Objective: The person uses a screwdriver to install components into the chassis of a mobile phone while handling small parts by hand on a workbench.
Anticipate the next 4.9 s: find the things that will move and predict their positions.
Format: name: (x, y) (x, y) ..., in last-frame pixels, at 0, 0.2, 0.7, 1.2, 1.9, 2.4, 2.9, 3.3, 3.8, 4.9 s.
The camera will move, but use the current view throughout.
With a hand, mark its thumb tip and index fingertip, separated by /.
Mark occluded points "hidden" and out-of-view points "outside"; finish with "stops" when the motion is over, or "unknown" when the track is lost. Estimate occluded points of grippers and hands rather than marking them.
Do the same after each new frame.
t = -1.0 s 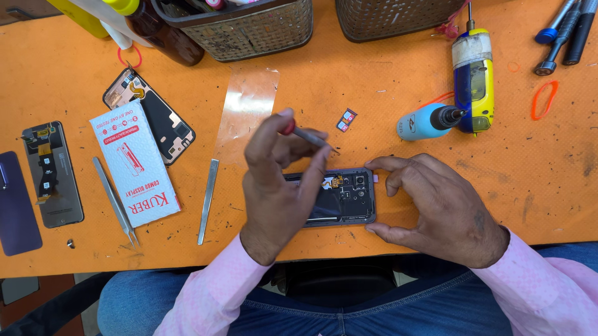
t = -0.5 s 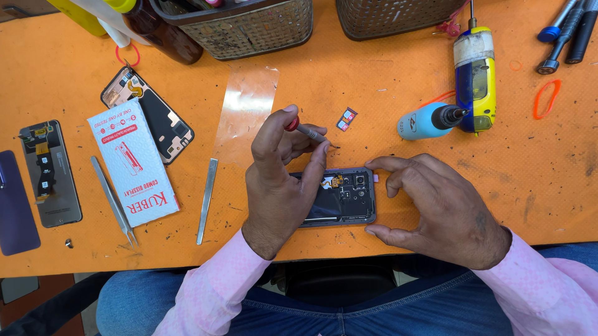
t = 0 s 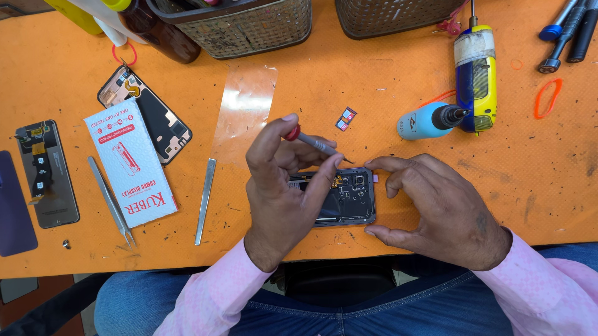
red-capped precision screwdriver: (316, 144) (325, 151) (326, 152) (329, 153) (367, 162) hidden hidden hidden (366, 156) (239, 209)
left hand: (334, 159)/(289, 127) (344, 169)/(304, 130) (345, 170)/(306, 131) (347, 171)/(311, 135) (359, 191)/(381, 168) (368, 190)/(373, 160) (363, 174)/(369, 142) (362, 190)/(380, 166) (375, 180)/(382, 154) (260, 210)/(202, 202)
right hand: (373, 233)/(397, 192) (373, 233)/(397, 192) (374, 233)/(397, 192) (374, 233)/(398, 192) (374, 229)/(391, 184) (376, 230)/(394, 189) (375, 231)/(397, 192) (373, 231)/(393, 190) (374, 232)/(394, 192) (390, 200)/(405, 193)

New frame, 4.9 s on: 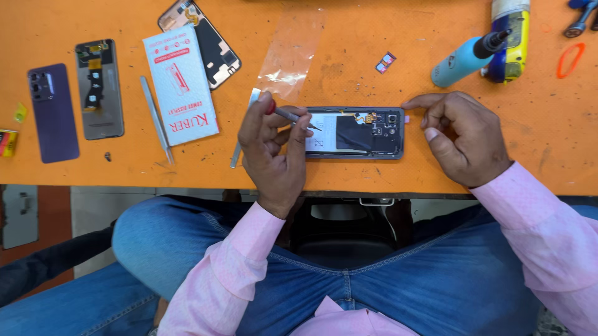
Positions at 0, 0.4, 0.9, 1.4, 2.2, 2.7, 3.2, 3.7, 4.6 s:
red-capped precision screwdriver: (290, 116) (298, 112) (294, 114) (281, 119) (288, 180) (271, 129) (263, 113) (259, 109) (269, 58)
left hand: (305, 124)/(262, 99) (314, 120)/(275, 93) (311, 120)/(267, 93) (299, 126)/(256, 97) (302, 187)/(263, 159) (284, 135)/(241, 106) (272, 112)/(232, 86) (272, 108)/(236, 81) (279, 93)/(267, 50)
right hand: (424, 126)/(436, 126) (429, 128)/(440, 126) (423, 126)/(439, 126) (408, 231)/(418, 225) (345, 214)/(351, 211) (344, 222)/(347, 215) (377, 205)/(379, 175) (337, 150)/(336, 79) (374, 152)/(394, 71)

